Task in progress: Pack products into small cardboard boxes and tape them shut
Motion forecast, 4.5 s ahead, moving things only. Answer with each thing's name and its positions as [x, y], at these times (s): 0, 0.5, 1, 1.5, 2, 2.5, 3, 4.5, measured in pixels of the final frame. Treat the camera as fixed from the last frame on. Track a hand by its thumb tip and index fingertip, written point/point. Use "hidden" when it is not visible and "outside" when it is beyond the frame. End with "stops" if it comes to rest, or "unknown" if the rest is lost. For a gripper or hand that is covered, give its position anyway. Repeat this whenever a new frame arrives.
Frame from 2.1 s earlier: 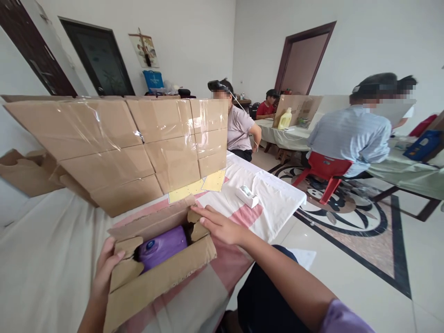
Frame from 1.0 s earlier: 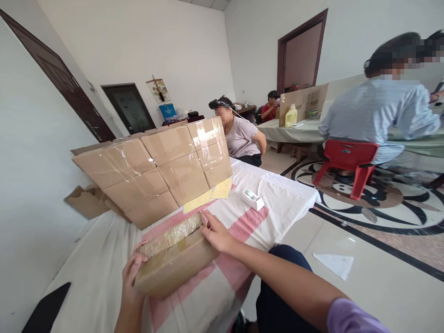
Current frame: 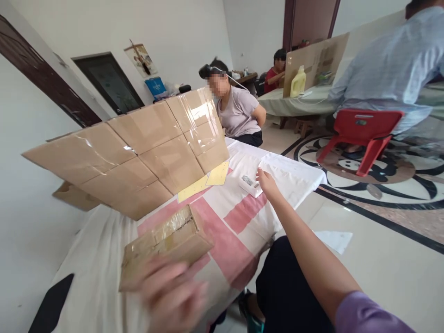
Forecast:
left hand: [208, 271]/[203, 266] [259, 192]/[250, 176] [259, 190]/[246, 174] [261, 190]/[247, 175] [261, 192]/[245, 175] stops
right hand: [259, 167]/[256, 178] [259, 173]/[257, 185] [254, 182]/[254, 186] [261, 181]/[260, 183] [262, 189]/[269, 193] [261, 189]/[269, 193] [257, 185]/[261, 182] [258, 187]/[258, 184]

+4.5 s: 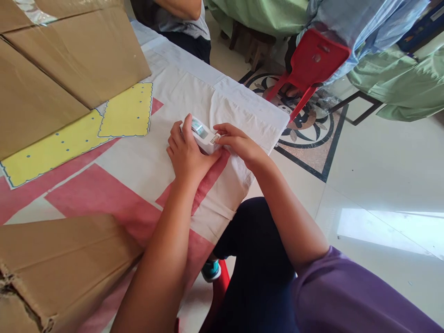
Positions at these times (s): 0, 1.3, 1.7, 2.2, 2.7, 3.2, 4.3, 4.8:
strip of clear tape: hidden hidden hidden hidden [217, 150] [196, 140] hidden hidden
left hand: [218, 149]/[190, 116] [220, 148]/[191, 117] [217, 148]/[192, 116] [216, 148]/[192, 116] [207, 136]/[186, 113] [187, 120]/[189, 108] unknown
right hand: [216, 140]/[214, 132] [217, 141]/[227, 147] [214, 148]/[223, 153] [217, 153]/[225, 154] [220, 154]/[227, 156] [202, 144]/[210, 156] unknown

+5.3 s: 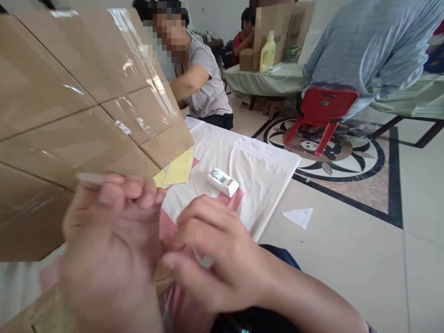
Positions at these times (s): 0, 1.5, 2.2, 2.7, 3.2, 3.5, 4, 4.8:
small taped cardboard box: [52, 313] [110, 285] [151, 253] [172, 236] [174, 239] [174, 240] [173, 246] [169, 245]
strip of clear tape: [101, 179] [147, 186] [121, 209] [132, 201] [143, 201] [153, 199] [163, 194] [162, 194]
left hand: [116, 177]/[118, 191] [152, 188]/[150, 179] [120, 208]/[126, 204] [124, 195]/[135, 196] [136, 192]/[144, 201] [146, 194]/[156, 201] [160, 187]/[168, 195] [160, 185]/[167, 194]
right hand: [157, 257]/[162, 256] [175, 275]/[143, 260] unknown

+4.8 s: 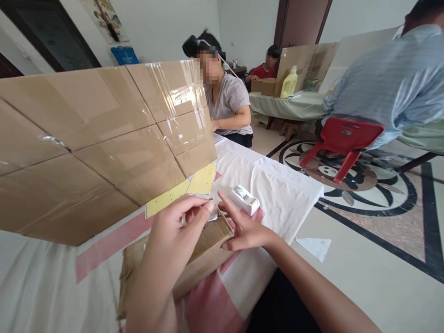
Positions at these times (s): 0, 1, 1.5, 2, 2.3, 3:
strip of clear tape: [212, 209] [210, 222] [208, 223] [208, 223] [209, 220] [208, 216]
left hand: [213, 202]/[213, 209] [210, 218]/[211, 223] [210, 222]/[208, 223] [205, 221]/[207, 226] [207, 223]/[209, 219] [217, 225]/[205, 202]
right hand: [221, 252]/[218, 191] [221, 252]/[217, 192] [221, 252]/[217, 193] [221, 252]/[217, 194] [222, 252]/[216, 195] [223, 256]/[212, 202]

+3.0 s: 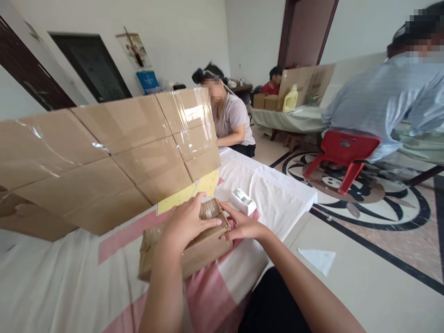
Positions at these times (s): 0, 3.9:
right hand: [221, 242]/[213, 200] [173, 182]/[178, 177]

